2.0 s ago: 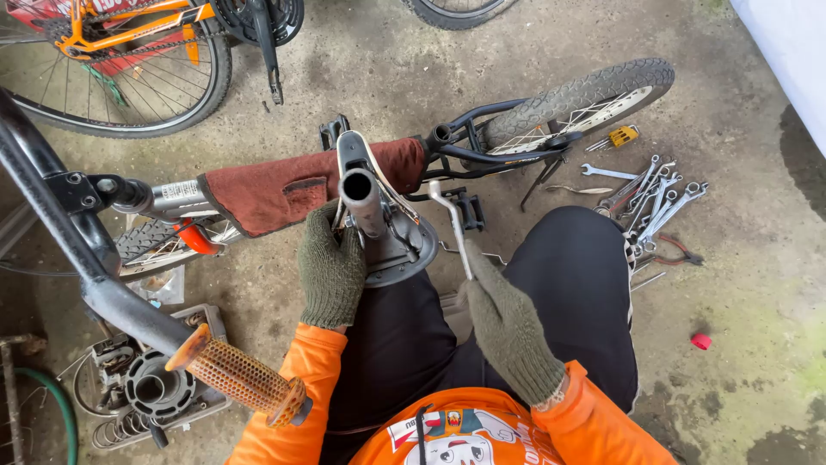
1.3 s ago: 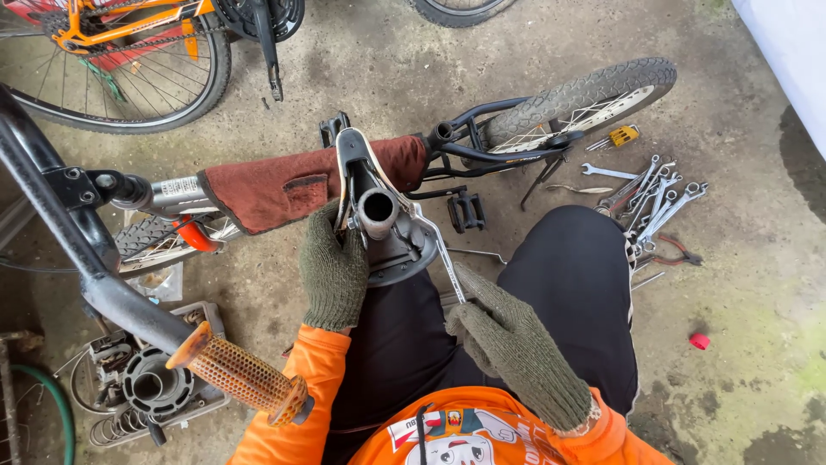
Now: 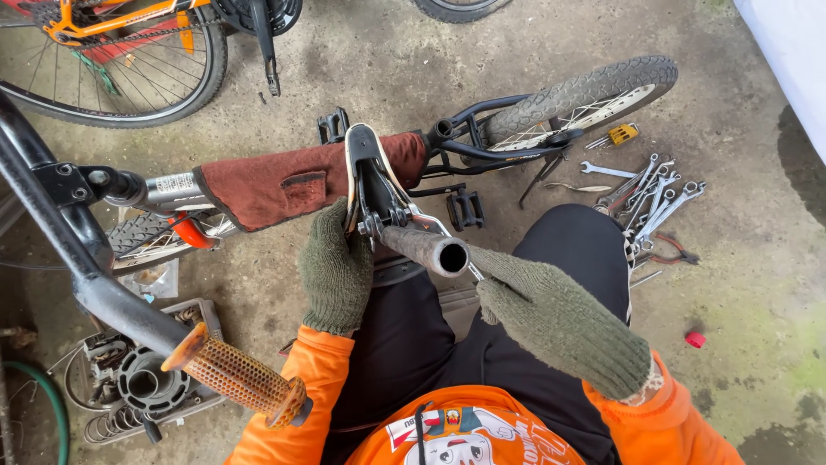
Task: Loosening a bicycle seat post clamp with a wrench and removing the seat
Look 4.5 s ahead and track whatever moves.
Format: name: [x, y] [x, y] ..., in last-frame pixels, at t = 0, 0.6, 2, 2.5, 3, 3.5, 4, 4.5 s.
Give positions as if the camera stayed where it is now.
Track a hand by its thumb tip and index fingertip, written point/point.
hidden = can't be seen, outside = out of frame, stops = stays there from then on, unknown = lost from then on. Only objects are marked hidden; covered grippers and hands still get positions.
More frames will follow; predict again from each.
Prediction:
bicycle saddle with metal seat post: [387, 220] [381, 216] [378, 218] [370, 212] [375, 215] [377, 218] [373, 219] [382, 221]
silver offset ring wrench: [474, 271] [455, 265] [442, 269] [424, 264] [435, 265] [436, 271] [489, 255] [463, 285]
left hand: [356, 226]/[350, 201] [359, 229]/[341, 205] [353, 228]/[343, 206] [348, 219]/[334, 201] [351, 214]/[343, 197] [355, 223]/[342, 205] [347, 228]/[339, 220] [362, 230]/[346, 211]
right hand: [488, 293]/[462, 265] [474, 296]/[448, 255] [453, 305]/[436, 249] [426, 298]/[423, 252] [439, 297]/[436, 254] [440, 307]/[437, 263] [496, 296]/[491, 253] [477, 323]/[461, 274]

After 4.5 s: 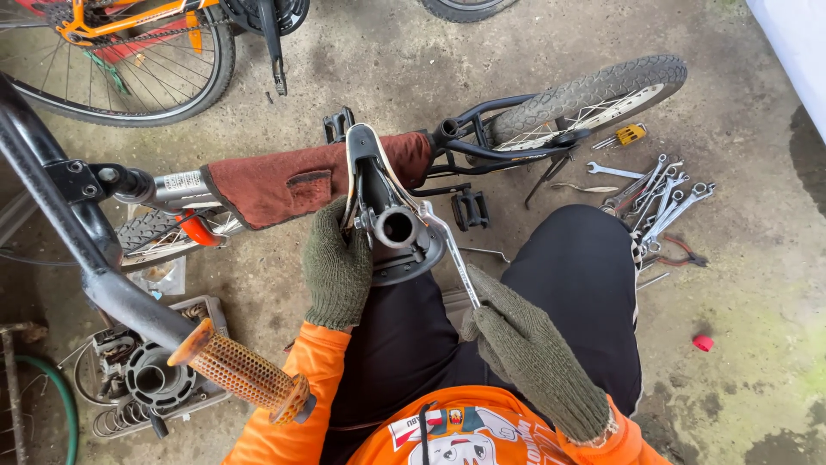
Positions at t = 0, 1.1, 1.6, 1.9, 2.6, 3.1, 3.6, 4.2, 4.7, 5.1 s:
silver offset ring wrench: [466, 280] [477, 275] [448, 263] [437, 257] [445, 253] [455, 266] [463, 273] [460, 278] [463, 280] [466, 279]
left hand: [366, 226]/[350, 206] [371, 238]/[353, 204] [353, 212]/[343, 195] [357, 213]/[347, 196] [357, 214]/[349, 197] [365, 220]/[352, 203] stops
right hand: [480, 319]/[464, 270] [491, 298]/[471, 276] [457, 293]/[445, 245] [438, 291]/[441, 248] [456, 288]/[453, 254] [461, 301]/[457, 286] [473, 311]/[471, 273] [473, 313]/[465, 277] [477, 310]/[453, 289] [477, 303]/[458, 269]

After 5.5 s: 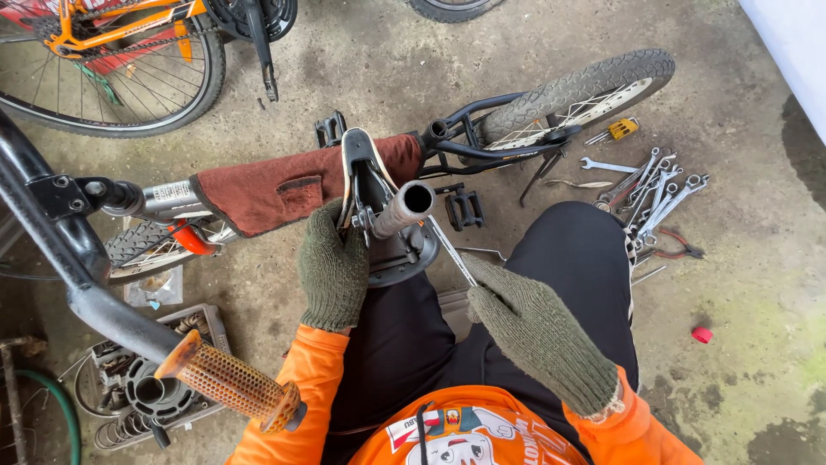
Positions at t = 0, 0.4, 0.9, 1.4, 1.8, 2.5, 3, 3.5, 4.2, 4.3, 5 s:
silver offset ring wrench: [466, 271] [469, 268] [469, 257] [438, 257] [440, 261] [449, 277] [469, 261] [460, 284] [476, 271] [479, 271] [476, 261]
left hand: [361, 227]/[344, 208] [362, 231]/[343, 207] [352, 222]/[332, 198] [345, 213]/[332, 198] [352, 215]/[341, 199] [361, 226]/[349, 207] [352, 225]/[338, 208] [358, 229]/[343, 208] [370, 231]/[349, 208] [369, 229]/[348, 207] [368, 224]/[353, 196]
right hand: [478, 300]/[460, 264] [482, 301]/[467, 263] [481, 279]/[461, 261] [444, 284]/[441, 242] [443, 298]/[442, 265] [465, 303]/[465, 322] [480, 312]/[473, 267] [471, 305]/[450, 273] [497, 287]/[466, 267] [501, 285]/[466, 264] [493, 278]/[472, 263]

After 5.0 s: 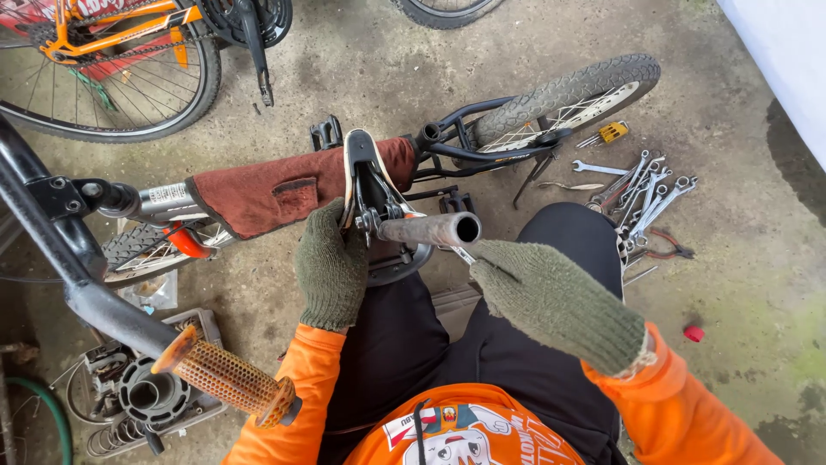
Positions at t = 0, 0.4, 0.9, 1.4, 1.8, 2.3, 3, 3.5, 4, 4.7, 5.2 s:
silver offset ring wrench: [467, 258] [434, 262] [437, 269] [442, 265] [433, 260] [444, 277] [464, 272] [473, 264] [456, 258] [429, 269] [445, 275]
left hand: [361, 224]/[346, 197] [342, 213]/[332, 198] [349, 216]/[339, 202] [354, 219]/[337, 203] [348, 210]/[334, 197] [356, 213]/[342, 200] [352, 218]/[338, 203] [360, 225]/[344, 199] [356, 225]/[340, 203] [348, 227]/[330, 209] [351, 225]/[337, 209]
right hand: [483, 275]/[463, 261] [439, 292]/[435, 252] [443, 308]/[438, 278] [449, 295]/[449, 262] [439, 290]/[435, 257] [446, 303]/[429, 300] [478, 298]/[455, 267] [489, 275]/[461, 269] [461, 277]/[456, 256] [427, 301]/[425, 257] [448, 307]/[432, 287]

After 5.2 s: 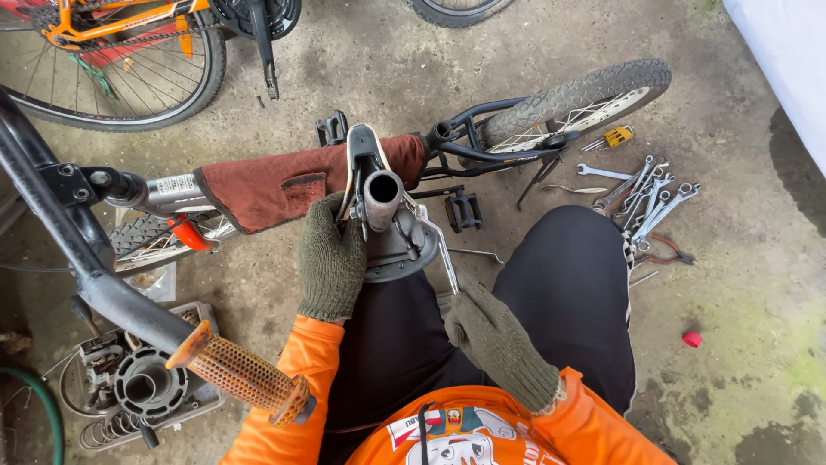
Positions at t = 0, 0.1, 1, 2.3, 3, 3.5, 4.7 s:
silver offset ring wrench: [450, 273] [455, 278] [469, 277] [432, 253] [451, 272] [459, 283] [426, 244]
left hand: [359, 220]/[344, 203] [358, 218]/[344, 204] [369, 220]/[350, 197] [357, 208]/[342, 194] [362, 219]/[350, 205] [361, 220]/[346, 205] [351, 199]/[339, 192]
right hand: [454, 305]/[437, 284] [466, 303]/[451, 305] [479, 288]/[450, 267] [433, 288]/[435, 241] [456, 298]/[447, 254] [469, 295]/[444, 266] [410, 278]/[412, 227]

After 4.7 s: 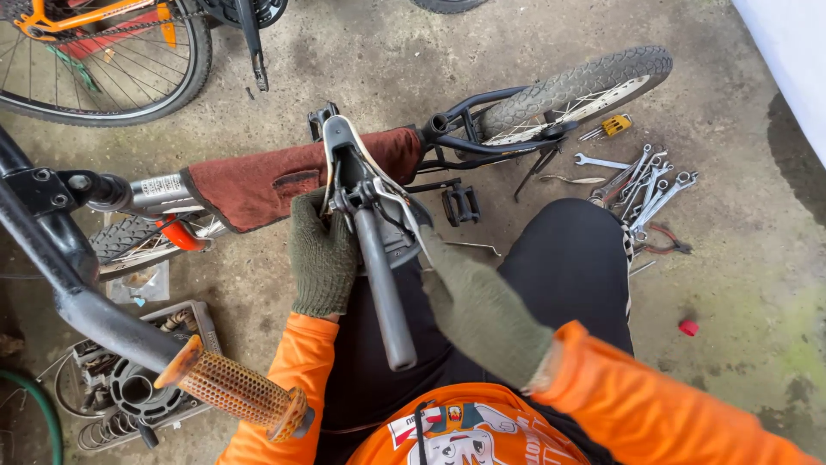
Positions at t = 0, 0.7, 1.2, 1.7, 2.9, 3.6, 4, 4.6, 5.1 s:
bicycle saddle with metal seat post: [368, 211] [373, 217] [381, 213] [383, 214] [393, 218] [394, 217] [388, 216] [390, 253] [399, 251]
silver offset ring wrench: [423, 249] [455, 268] [429, 276] [434, 273] [435, 285] [439, 277] [437, 279] [470, 293] [475, 294]
left hand: [345, 200]/[333, 193] [350, 217]/[334, 193] [355, 228]/[349, 176] [361, 230]/[358, 173] [368, 223]/[371, 175] [371, 228]/[370, 175] [368, 229]/[359, 171] [365, 210]/[394, 198] [379, 215]/[396, 208]
right hand: [406, 284]/[409, 231] [436, 301]/[442, 284] [417, 305]/[405, 306] [411, 311]/[421, 314] [414, 326]/[410, 314] [408, 322]/[414, 325] [411, 322]/[433, 318] [465, 361]/[465, 347] [452, 345]/[472, 335]

